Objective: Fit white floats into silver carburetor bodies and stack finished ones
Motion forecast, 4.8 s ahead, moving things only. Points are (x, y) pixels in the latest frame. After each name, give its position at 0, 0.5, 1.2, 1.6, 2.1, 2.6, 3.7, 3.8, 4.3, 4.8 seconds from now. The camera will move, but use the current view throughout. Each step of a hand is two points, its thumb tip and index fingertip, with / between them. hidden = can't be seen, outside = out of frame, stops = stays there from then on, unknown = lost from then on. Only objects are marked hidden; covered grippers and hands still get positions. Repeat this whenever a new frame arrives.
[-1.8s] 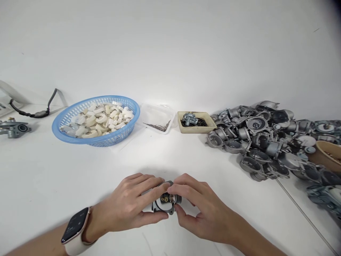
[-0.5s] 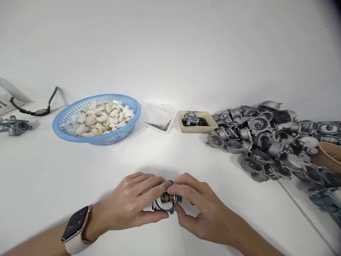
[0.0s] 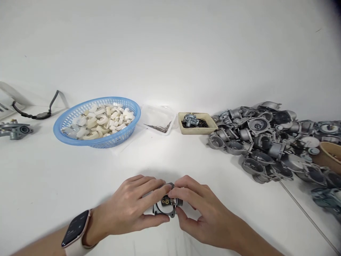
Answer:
left hand: (167, 216)/(171, 189) (166, 217)/(170, 189) (167, 215)/(170, 190) (166, 215)/(170, 189) (165, 209)/(167, 179) (165, 213)/(168, 183) (167, 219)/(168, 187) stops
right hand: (183, 206)/(169, 197) (184, 206)/(168, 194) (183, 205)/(169, 196) (183, 204)/(169, 196) (180, 202)/(170, 193) (180, 200)/(170, 192) (184, 206)/(170, 199) stops

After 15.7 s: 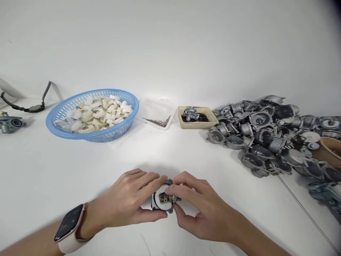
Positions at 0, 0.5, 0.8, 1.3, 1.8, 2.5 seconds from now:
left hand: (166, 214)/(168, 181) (165, 214)/(167, 182) (165, 214)/(168, 181) (165, 214)/(168, 180) (165, 213)/(167, 180) (158, 214)/(162, 177)
right hand: (181, 204)/(166, 195) (182, 203)/(167, 195) (182, 203)/(167, 194) (180, 203)/(168, 193) (179, 205)/(167, 192) (171, 210)/(161, 175)

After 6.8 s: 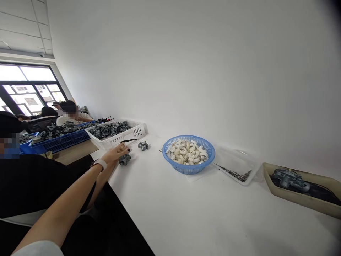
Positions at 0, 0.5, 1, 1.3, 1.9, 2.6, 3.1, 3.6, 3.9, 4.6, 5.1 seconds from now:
silver carburetor body: hidden (142, 166) (229, 211) (235, 228) (216, 208) (214, 205) (217, 205) (214, 215) (214, 213) (214, 209) (211, 208)

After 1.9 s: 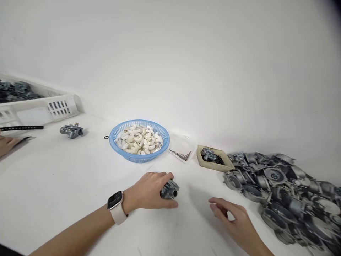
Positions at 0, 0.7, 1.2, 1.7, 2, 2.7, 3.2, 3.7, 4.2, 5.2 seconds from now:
silver carburetor body: (169, 190) (169, 189) (172, 188) (167, 198) (167, 195) (168, 193) (166, 192) (166, 194) (175, 204) (180, 202)
white plastic float: hidden hidden hidden hidden hidden (146, 143) (152, 140) (191, 193) (175, 194) (176, 197)
left hand: (175, 207)/(171, 184) (173, 212)/(165, 185) (178, 212)/(172, 181) (171, 217)/(163, 191) (175, 217)/(163, 188) (175, 211)/(166, 187) (173, 210)/(160, 186) (167, 210)/(169, 190) (178, 220)/(178, 197) (180, 210)/(179, 192)
right hand: (212, 207)/(209, 203) (176, 190)/(176, 190) (180, 191)/(179, 192) (181, 190)/(181, 186) (170, 193)/(177, 200) (145, 145)/(148, 144) (156, 140)/(157, 141) (196, 190)/(194, 193) (181, 191)/(178, 194) (191, 176)/(189, 178)

